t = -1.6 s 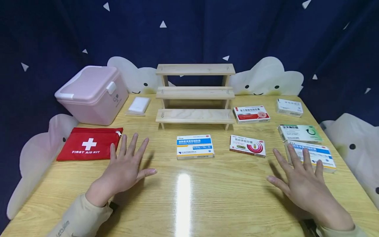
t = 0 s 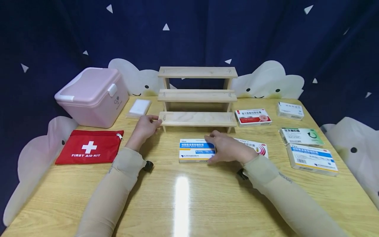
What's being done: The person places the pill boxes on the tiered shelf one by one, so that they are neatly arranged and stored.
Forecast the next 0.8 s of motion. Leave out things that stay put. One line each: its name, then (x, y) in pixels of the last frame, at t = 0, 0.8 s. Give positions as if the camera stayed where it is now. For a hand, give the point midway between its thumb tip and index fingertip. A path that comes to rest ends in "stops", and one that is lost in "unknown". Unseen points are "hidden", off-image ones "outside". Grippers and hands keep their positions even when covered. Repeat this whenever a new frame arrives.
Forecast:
blue and white pill box with yellow stripe: (198, 150) (196, 93)
right hand: (207, 149) (208, 96)

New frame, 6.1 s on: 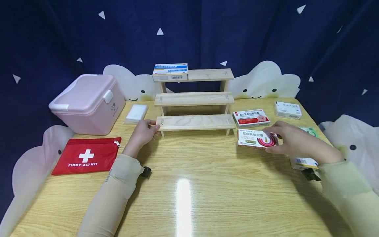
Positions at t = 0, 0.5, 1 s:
white pill box with magenta swirl: (257, 139) (249, 101) (228, 71)
right hand: (265, 140) (257, 103) (237, 72)

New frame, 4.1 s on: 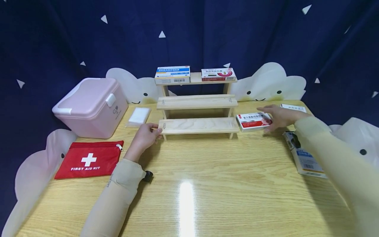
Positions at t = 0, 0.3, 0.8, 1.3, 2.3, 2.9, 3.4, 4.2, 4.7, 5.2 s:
red and white pill box: (254, 121) (254, 121) (253, 121) (253, 121) (267, 108) (248, 97) (203, 103) (175, 100) stops
right hand: (261, 120) (259, 122) (259, 121) (259, 121) (274, 111) (255, 100) (213, 103) (185, 100) stops

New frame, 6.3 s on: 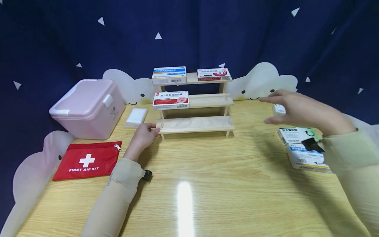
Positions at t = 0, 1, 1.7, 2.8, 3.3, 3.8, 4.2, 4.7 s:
blue and white pill box with yellow stripe: (309, 157) (312, 157) (312, 162) (311, 161) (295, 149) (265, 124) (243, 108) (223, 97)
right hand: (262, 112) (320, 159) (321, 165) (321, 166) (302, 153) (273, 127) (251, 112) (231, 100)

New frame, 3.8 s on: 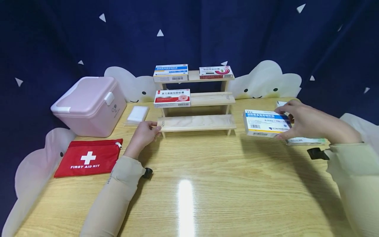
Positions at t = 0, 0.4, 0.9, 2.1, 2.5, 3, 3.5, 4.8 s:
blue and white pill box with yellow stripe: (268, 124) (246, 107) (225, 96) (219, 96) stops
right hand: (275, 127) (253, 111) (233, 98) (227, 97) (228, 95) (266, 95) (310, 116) (309, 135)

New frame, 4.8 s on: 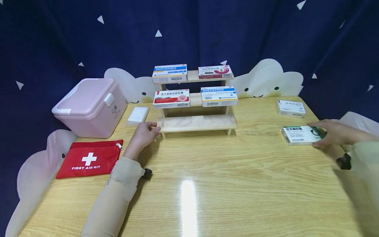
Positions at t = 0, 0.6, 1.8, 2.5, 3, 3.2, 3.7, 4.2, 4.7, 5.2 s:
green and white pill box: (303, 135) (301, 135) (301, 135) (237, 141) (195, 140) (184, 135) (173, 127) (172, 123) stops
right hand: (312, 135) (312, 136) (310, 137) (252, 137) (209, 136) (198, 132) (188, 124) (186, 121) stops

